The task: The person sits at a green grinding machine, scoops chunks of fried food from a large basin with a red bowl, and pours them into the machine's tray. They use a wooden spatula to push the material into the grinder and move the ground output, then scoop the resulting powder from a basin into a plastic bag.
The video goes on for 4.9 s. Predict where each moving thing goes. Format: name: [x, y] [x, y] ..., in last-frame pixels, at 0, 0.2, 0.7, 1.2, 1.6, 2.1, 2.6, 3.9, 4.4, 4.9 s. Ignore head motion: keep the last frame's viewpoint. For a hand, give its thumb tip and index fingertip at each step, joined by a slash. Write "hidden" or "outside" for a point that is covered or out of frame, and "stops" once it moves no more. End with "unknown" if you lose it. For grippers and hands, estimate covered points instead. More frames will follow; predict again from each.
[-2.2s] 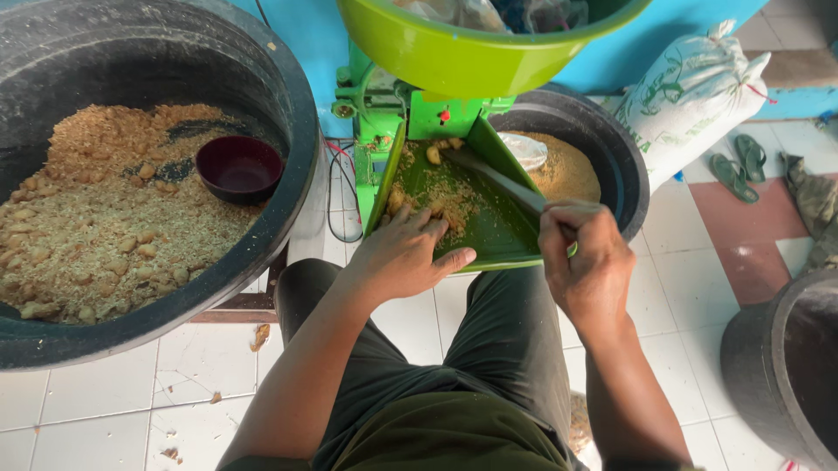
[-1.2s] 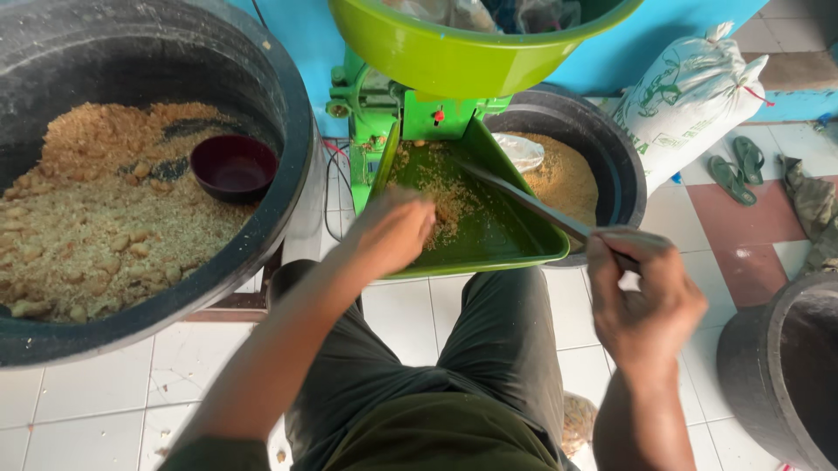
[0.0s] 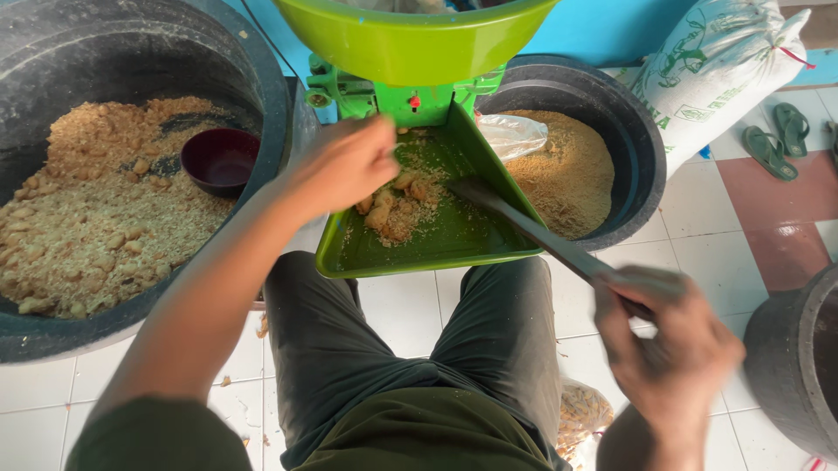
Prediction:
long wooden spatula: [550, 242] [489, 181] [513, 291] [427, 215] [438, 183] [437, 186] [441, 180] [495, 190] [486, 183] [490, 179]
left hand: [383, 170]/[373, 162] [278, 301]/[271, 302] [248, 441]/[245, 436] [275, 370]/[273, 357] [285, 399]/[274, 390] [291, 435]/[281, 426] [270, 391]/[270, 378] [420, 213]/[415, 193] [419, 216]/[413, 200] [418, 217]/[413, 203]
right hand: [594, 282]/[613, 278] [522, 228]/[529, 220] [592, 324]/[597, 293] [456, 249]/[471, 242] [472, 228]/[485, 226] [464, 226]/[477, 219] [467, 232]/[472, 222] [539, 227]/[552, 221] [522, 216]/[534, 212] [537, 226]/[553, 223]

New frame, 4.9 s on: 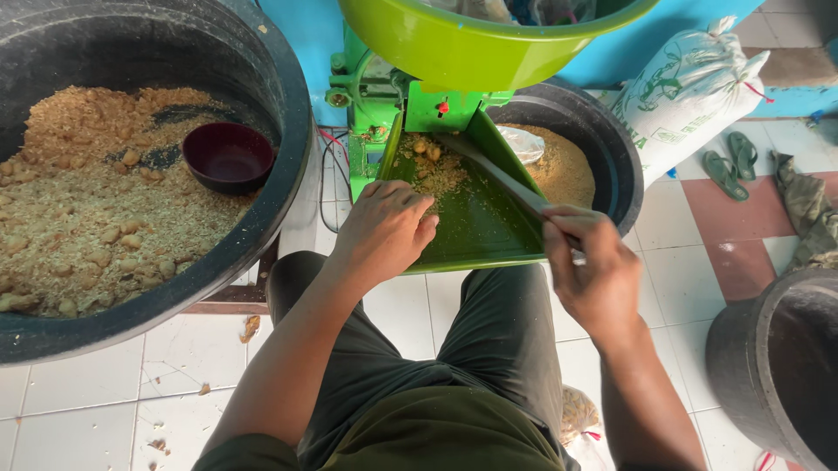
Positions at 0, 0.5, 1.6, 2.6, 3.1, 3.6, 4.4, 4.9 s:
long wooden spatula: [511, 186] [524, 190] [459, 227] [463, 193] [503, 214] [498, 197] [511, 195] [472, 207]
left hand: [432, 220]/[426, 206] [402, 205]/[408, 198] [385, 181]/[383, 155] [384, 185]/[384, 160] stops
right hand: [554, 232]/[570, 230] [571, 230]/[582, 223] [493, 260]/[497, 236] [483, 234]/[494, 228] [544, 261]/[555, 255] [530, 237]/[539, 231] [554, 242]/[565, 233] [505, 239]/[513, 232]

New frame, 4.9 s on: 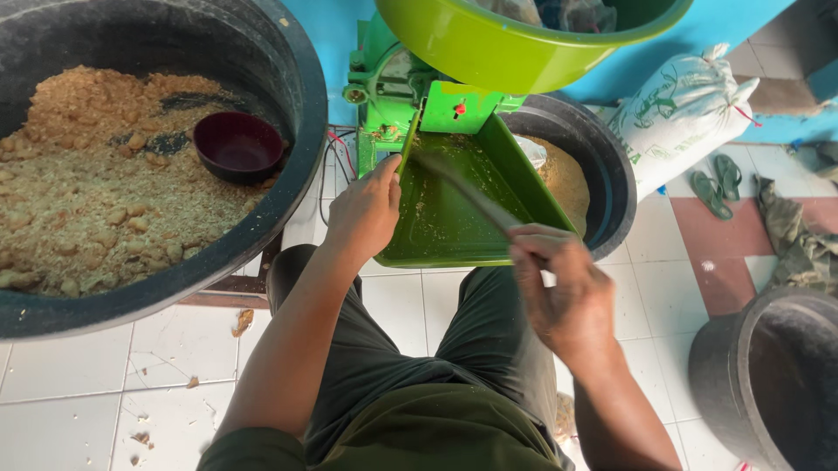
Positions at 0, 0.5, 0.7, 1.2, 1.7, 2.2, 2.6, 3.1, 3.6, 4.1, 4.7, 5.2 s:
long wooden spatula: [484, 204] [519, 192] [515, 186] [562, 197] [543, 146] [512, 192] [515, 194] [519, 195] [523, 197] [515, 201] [491, 185] [554, 185]
red bowl with dark exterior: [238, 145] [238, 145] [238, 145] [238, 145] [238, 145] [258, 148] [251, 118] [164, 123] [275, 170] [242, 180] [187, 133] [285, 130]
left hand: [394, 185]/[394, 159] [396, 183]/[397, 157] [397, 181]/[397, 157] [372, 184]/[362, 149] [203, 110]/[174, 103] [254, 143]/[222, 140] [246, 109]/[198, 89] [191, 163]/[168, 94] [273, 181]/[285, 142] [225, 171]/[245, 152] [154, 137]/[174, 129] [238, 128]/[264, 122]
right hand: [515, 237]/[523, 230] [549, 237]/[558, 228] [577, 226]/[583, 223] [658, 236]/[654, 244] [668, 244]/[670, 241] [587, 201]/[569, 208] unknown

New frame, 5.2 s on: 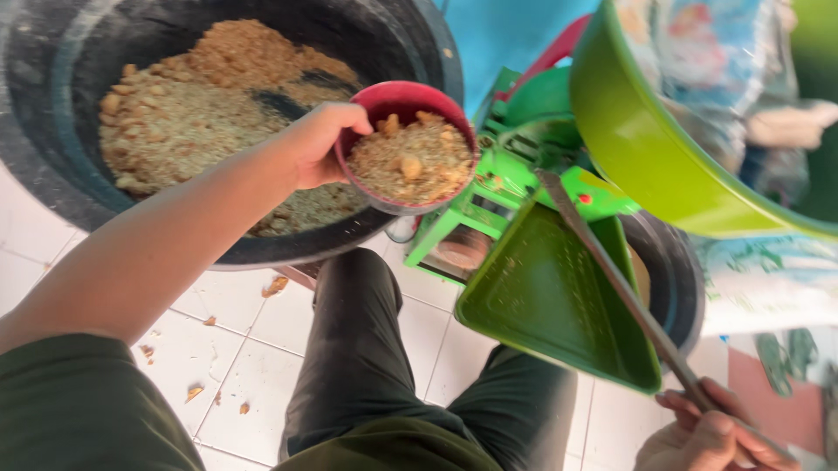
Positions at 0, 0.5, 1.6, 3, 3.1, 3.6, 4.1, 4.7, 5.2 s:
long wooden spatula: [628, 298] [678, 376] [697, 426] [603, 311] [592, 300] [613, 319] [610, 316] [603, 306] [584, 304]
red bowl with dark exterior: [407, 147] [543, 240] [603, 262] [254, 154] [356, 126] stops
left hand: [366, 127]/[387, 128] [538, 208]/[535, 171] [560, 294]/[613, 233] [248, 139]/[214, 127] [353, 183]/[345, 172] [469, 258]/[493, 261] [495, 265]/[496, 259] [498, 252]/[506, 246] [497, 250]/[506, 245]
right hand: [725, 420]/[734, 424] outside outside [628, 361]/[648, 371] [617, 359]/[638, 367] [645, 367]/[663, 374] [661, 399]/[681, 408] [623, 380]/[647, 390] [594, 358]/[616, 362]

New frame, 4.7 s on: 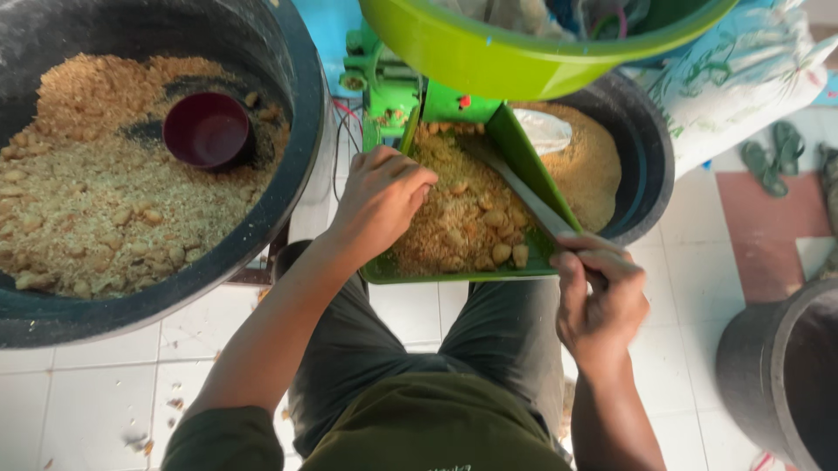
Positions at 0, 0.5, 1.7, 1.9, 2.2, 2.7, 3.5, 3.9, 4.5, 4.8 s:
long wooden spatula: [532, 200] [511, 207] [502, 200] [497, 187] [528, 205] [615, 228] [514, 215] [490, 208] [545, 205] [512, 213]
left hand: [425, 188]/[429, 179] [425, 186]/[431, 178] [405, 173]/[407, 175] [404, 177]/[408, 175] [404, 177]/[416, 169] [423, 183]/[455, 186] [414, 198]/[423, 197] [415, 197]/[424, 198] [413, 199]/[425, 195] [411, 197]/[418, 198]
right hand: [573, 262]/[598, 262] [539, 254]/[558, 250] [538, 246]/[553, 241] [524, 238]/[536, 231] [552, 259]/[567, 254] [728, 294]/[743, 297] [548, 249]/[565, 244] [517, 253]/[533, 246] [599, 262]/[611, 254] [568, 273]/[583, 265]

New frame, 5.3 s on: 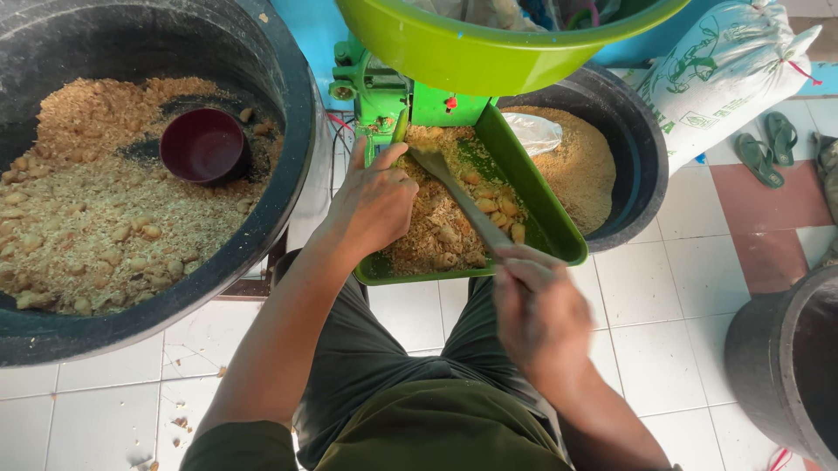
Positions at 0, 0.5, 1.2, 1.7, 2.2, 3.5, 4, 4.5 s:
long wooden spatula: [474, 213] [490, 188] [500, 185] [489, 201] [558, 224] [498, 184] [517, 189] [506, 177]
left hand: [404, 195]/[403, 201] [415, 204]/[415, 203] [413, 204]/[413, 203] [414, 202]/[419, 194] stops
right hand: [492, 255]/[509, 249] [516, 241]/[523, 228] [512, 223]/[518, 210] [528, 251]/[530, 235] [607, 276]/[613, 262] [523, 223]/[525, 209] [553, 239]/[555, 226] [522, 210]/[525, 196]

